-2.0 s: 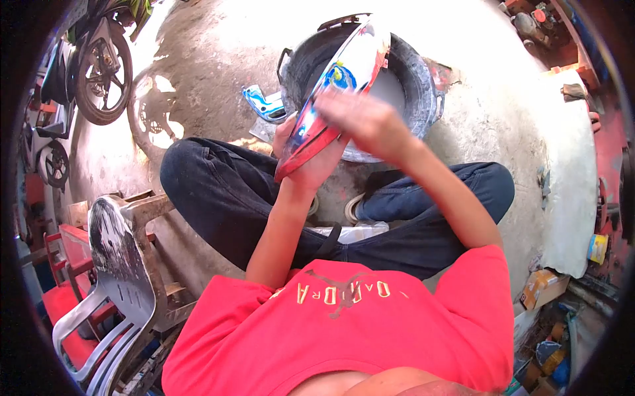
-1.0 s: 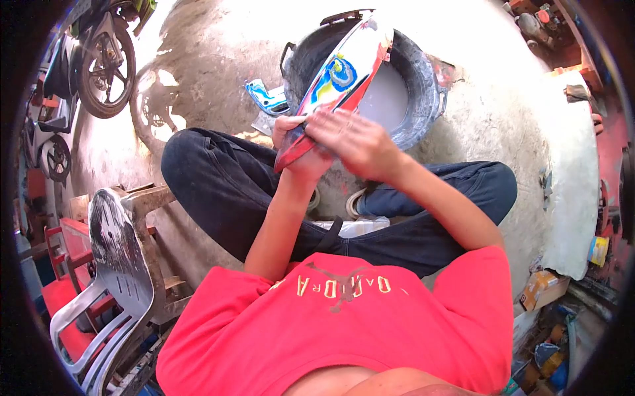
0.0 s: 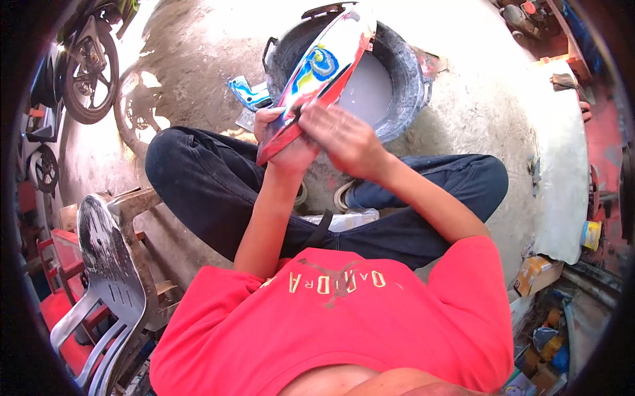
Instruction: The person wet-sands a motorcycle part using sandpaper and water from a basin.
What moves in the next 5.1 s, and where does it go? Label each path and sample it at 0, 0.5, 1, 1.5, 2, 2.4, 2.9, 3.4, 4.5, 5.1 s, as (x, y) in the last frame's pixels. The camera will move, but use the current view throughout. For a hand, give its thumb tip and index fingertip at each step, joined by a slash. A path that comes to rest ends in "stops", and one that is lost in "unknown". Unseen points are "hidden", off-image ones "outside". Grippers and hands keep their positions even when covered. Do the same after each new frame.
small dark piece of sandpaper: (299, 111) (342, 61) (320, 83) (308, 97) (351, 55) (335, 70) (311, 100) (352, 96) (332, 86) (347, 111)
left hand: (269, 116)/(313, 80) (275, 108)/(319, 76) (276, 116)/(321, 78) (271, 112)/(318, 78) (284, 110)/(324, 75) (278, 118)/(319, 80) (279, 117)/(318, 78) (279, 110)/(317, 70) (273, 111)/(313, 72) (278, 108)/(317, 69)
right hand: (334, 123)/(315, 105) (354, 89)/(341, 72) (336, 112)/(321, 91) (339, 109)/(325, 91) (356, 85)/(343, 63) (346, 101)/(332, 79) (345, 111)/(328, 90) (355, 100)/(349, 94) (354, 99)/(339, 82) (345, 116)/(348, 116)

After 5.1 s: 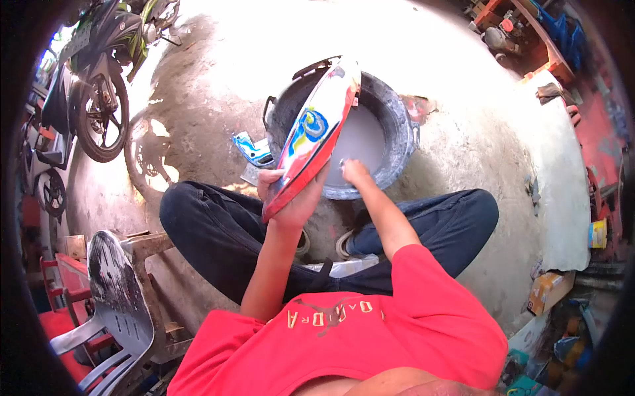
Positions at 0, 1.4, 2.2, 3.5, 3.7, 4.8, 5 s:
red and white motorcycle fairing panel with blue decal: (312, 135) (319, 117) (315, 126) (313, 130) (311, 133) (313, 132) (309, 139)
small dark piece of sandpaper: (343, 163) (321, 121) (289, 164) (288, 170) (315, 123) (287, 172) (313, 121)
left hand: (276, 169)/(308, 132) (278, 173)/(311, 137) (271, 183)/(306, 144) (269, 179)/(303, 143) (277, 173)/(310, 134) (268, 183)/(301, 142) (276, 176)/(309, 135)
right hand: (342, 168)/(345, 168) (331, 156)/(319, 134) (320, 174)/(305, 154) (315, 183)/(297, 169) (327, 152)/(315, 133) (315, 175)/(298, 161) (321, 161)/(307, 146)

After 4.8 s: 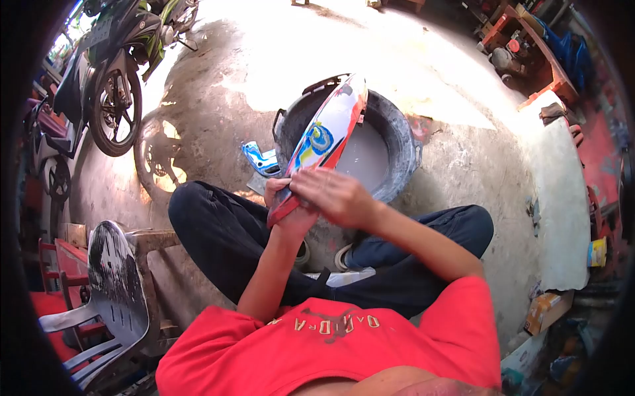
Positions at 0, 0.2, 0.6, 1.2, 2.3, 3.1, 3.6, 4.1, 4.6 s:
red and white motorcycle fairing panel with blue decal: (319, 146) (315, 151) (319, 145) (310, 151) stops
small dark piece of sandpaper: (293, 181) (319, 135) (291, 176) (308, 135) (290, 184) (317, 124) (301, 155) (367, 156) (347, 184)
left hand: (275, 189)/(307, 154) (283, 183)/(315, 148) (278, 187)/(306, 152) (282, 183)/(311, 146) (266, 176)/(305, 149) (264, 163)/(311, 144) (270, 172)/(307, 145) (276, 182)/(308, 144) (277, 178)/(310, 143)
right hand: (319, 185)/(304, 172) (325, 172)/(313, 158) (314, 179)/(301, 165) (324, 158)/(310, 142) (321, 178)/(304, 170) (328, 147)/(318, 132) (324, 171)/(306, 160) (369, 154)/(371, 155) (343, 180)/(347, 179)

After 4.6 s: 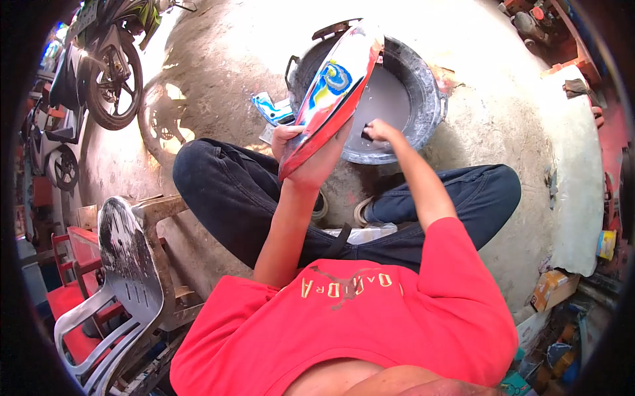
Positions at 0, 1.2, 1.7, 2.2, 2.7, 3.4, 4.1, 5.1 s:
red and white motorcycle fairing panel with blue decal: (331, 91) (331, 78) (322, 90) (321, 87) (326, 92) (374, 88) (380, 102) (381, 106)
small dark piece of sandpaper: (367, 134) (302, 88) (322, 57) (351, 49) (333, 62) (346, 95) (336, 109) (344, 117)
left hand: (295, 127)/(332, 87) (289, 140)/(322, 91) (290, 131)/(325, 88) (284, 126)/(320, 84) (292, 127)/(326, 89) (316, 123)/(358, 91) (317, 123)/(355, 97) (296, 109)/(363, 105)
right hand: (363, 129)/(366, 129) (331, 105)/(311, 88) (336, 71)/(325, 57) (353, 62)/(343, 53) (345, 74)/(335, 60) (366, 118)/(355, 96) (363, 129)/(350, 106) (370, 138)/(353, 111)

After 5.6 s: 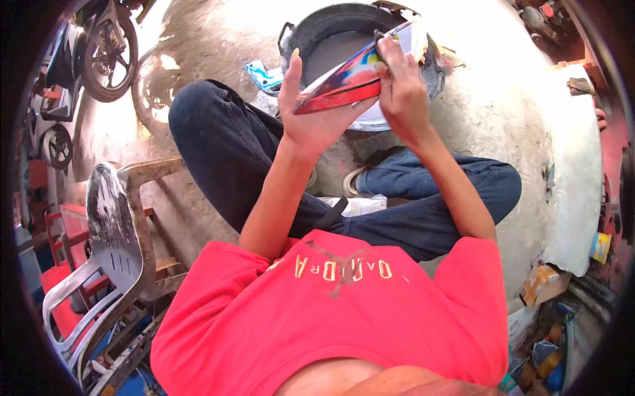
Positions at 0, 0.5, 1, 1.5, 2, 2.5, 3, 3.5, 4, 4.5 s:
red and white motorcycle fairing panel with blue decal: (362, 75) (376, 69) (395, 60) (380, 67) (394, 46) (391, 52) (387, 60) (401, 53) (405, 50) (383, 54)
small dark piece of sandpaper: (379, 38) (390, 49) (322, 95) (382, 45) (367, 54) (336, 95) (410, 41) (420, 40) (355, 73) (393, 26)
left hand: (289, 57)/(363, 55) (309, 54)/(378, 50) (318, 46)/(382, 46) (316, 46)/(384, 39) (307, 48)/(387, 40) (304, 45)/(383, 36) (315, 43)/(387, 42) (336, 60)/(394, 49) (340, 75)/(381, 54) (323, 79)/(382, 45)
right hand: (376, 77)/(371, 47) (388, 84)/(382, 54) (366, 106)/(348, 75) (387, 86)/(376, 49) (375, 92)/(363, 59) (375, 101)/(351, 68) (417, 68)/(409, 39) (413, 73)/(409, 47) (400, 88)/(386, 58) (399, 64)/(387, 36)

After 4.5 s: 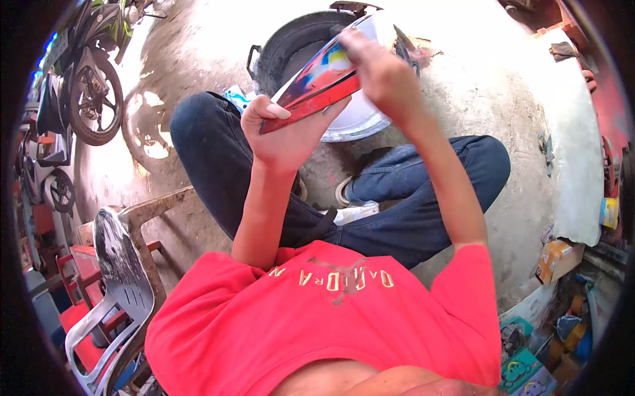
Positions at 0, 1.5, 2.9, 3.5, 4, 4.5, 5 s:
small dark piece of sandpaper: (339, 36) (325, 51) (289, 88) (361, 40) (376, 44) (417, 61) hidden
left hand: (271, 112)/(326, 61) (264, 109)/(316, 65) (266, 116)/(309, 69) (268, 115)/(326, 66) (272, 114)/(330, 66) (267, 113)/(328, 65) (283, 112)/(326, 76)
right hand: (353, 73)/(334, 48) (345, 79)/(328, 53) (322, 104)/(297, 81) (363, 62)/(352, 41) (374, 55)/(366, 38) (402, 64)/(405, 72) (350, 107)/(353, 104)

